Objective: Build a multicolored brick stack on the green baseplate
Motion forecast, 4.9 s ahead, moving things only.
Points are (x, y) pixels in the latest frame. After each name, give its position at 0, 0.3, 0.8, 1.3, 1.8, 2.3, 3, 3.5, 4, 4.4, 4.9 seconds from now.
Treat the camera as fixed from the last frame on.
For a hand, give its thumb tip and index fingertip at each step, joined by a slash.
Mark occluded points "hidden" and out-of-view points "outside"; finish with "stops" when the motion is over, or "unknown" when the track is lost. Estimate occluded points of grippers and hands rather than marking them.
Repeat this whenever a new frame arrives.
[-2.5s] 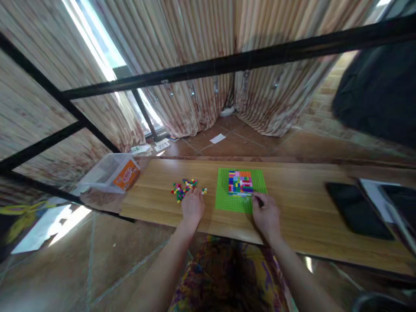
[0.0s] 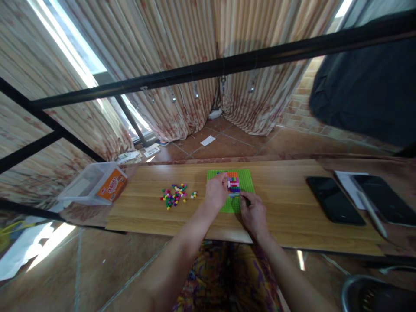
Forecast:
small white brick: hidden hidden hidden (218, 191) hidden hidden (225, 186) (228, 185) stops
left hand: (225, 182)/(230, 179) (198, 191)/(202, 186) (191, 199)/(194, 194) (215, 194)/(219, 194) (230, 211)/(235, 207) (251, 204)/(254, 202) (225, 191)/(227, 187) (226, 189)/(228, 178) (226, 185)/(229, 177) (226, 185)/(228, 178) (210, 188)/(213, 181)
right hand: (242, 197)/(237, 196) (241, 198)/(238, 196) (242, 198)/(239, 196) (242, 198)/(239, 196) (251, 196)/(246, 193) (261, 195)/(257, 191) (256, 195)/(252, 192) (253, 195)/(250, 193) (252, 196)/(249, 193) (252, 197)/(248, 194) (250, 198)/(247, 195)

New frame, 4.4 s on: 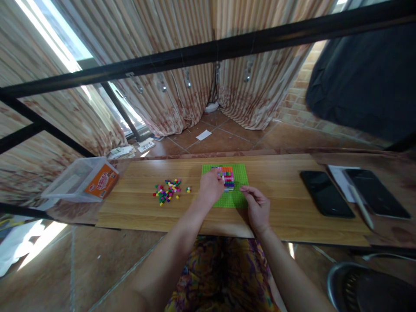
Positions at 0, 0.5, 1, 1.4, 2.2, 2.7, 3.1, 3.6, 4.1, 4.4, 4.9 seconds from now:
small white brick: (187, 189) (187, 188) (186, 188) (211, 182) hidden hidden hidden (224, 183) stops
left hand: (220, 180)/(222, 173) (203, 183)/(207, 176) (188, 190)/(192, 184) (207, 189)/(213, 182) (222, 184)/(228, 172) (223, 185)/(229, 174) (223, 186)/(231, 179) (190, 201)/(194, 191) (174, 193)/(176, 189) (176, 191)/(177, 190) (180, 189)/(180, 191)

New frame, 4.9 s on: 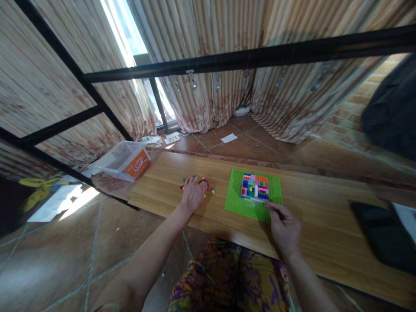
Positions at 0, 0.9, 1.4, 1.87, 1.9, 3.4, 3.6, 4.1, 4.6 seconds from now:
left hand: (206, 187)/(205, 189) (247, 184)/(253, 185) (251, 184)/(258, 179) (254, 184)/(262, 180) (254, 184)/(262, 181) (205, 197)/(208, 198) (203, 198)/(206, 200) (193, 182)/(198, 183) (197, 182)/(199, 185)

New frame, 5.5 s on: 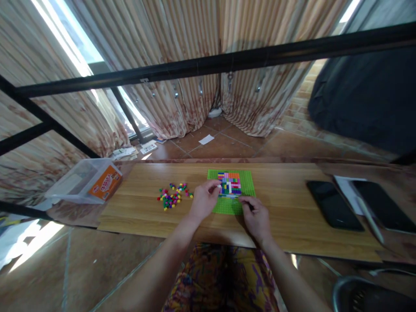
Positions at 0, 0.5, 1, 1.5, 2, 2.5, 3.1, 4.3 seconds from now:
small pale brick: hidden hidden hidden hidden hidden hidden (166, 194) (188, 223)
left hand: (219, 188)/(222, 185) (226, 185)/(230, 184) (227, 185)/(230, 185) (227, 188)/(229, 190) (209, 195)/(214, 189) (159, 199)/(165, 195) (167, 196)/(171, 197) (191, 229)/(189, 222)
right hand: (244, 202)/(238, 201) (244, 202)/(238, 201) (244, 202)/(238, 201) (244, 203)/(237, 201) (244, 204)/(239, 202) (243, 204)/(239, 203) (243, 205)/(240, 203) (187, 224)/(189, 227)

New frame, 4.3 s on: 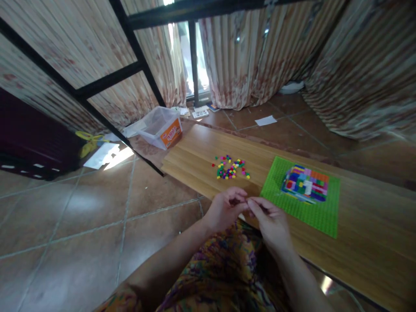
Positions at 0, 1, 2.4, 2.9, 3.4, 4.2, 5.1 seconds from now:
small pale brick: (247, 200) (250, 193) (307, 181) stops
left hand: (253, 207)/(247, 199) (256, 199)/(252, 193) (298, 204)/(306, 188) (299, 204)/(306, 185) (283, 195)/(287, 179) (232, 165)/(236, 166) (296, 185)/(307, 180)
right hand: (247, 201)/(243, 203) (255, 200)/(247, 194) (315, 185)/(311, 181) (306, 183)/(313, 179) unknown

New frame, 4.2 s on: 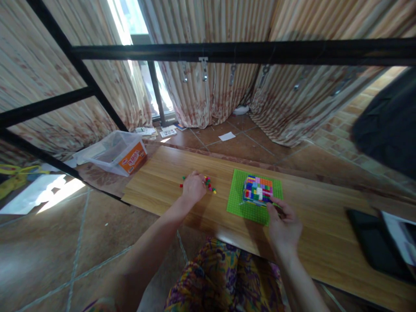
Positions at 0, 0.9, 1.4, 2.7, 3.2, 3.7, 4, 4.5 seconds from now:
left hand: (201, 184)/(205, 183) (253, 194)/(261, 188) (255, 193)/(263, 184) (254, 193)/(260, 181) (215, 201)/(219, 190) (199, 200)/(202, 198) (202, 196)/(205, 195) (194, 194)/(199, 186)
right hand: (270, 205)/(270, 198) (280, 211)/(278, 206) (282, 211)/(278, 206) unknown

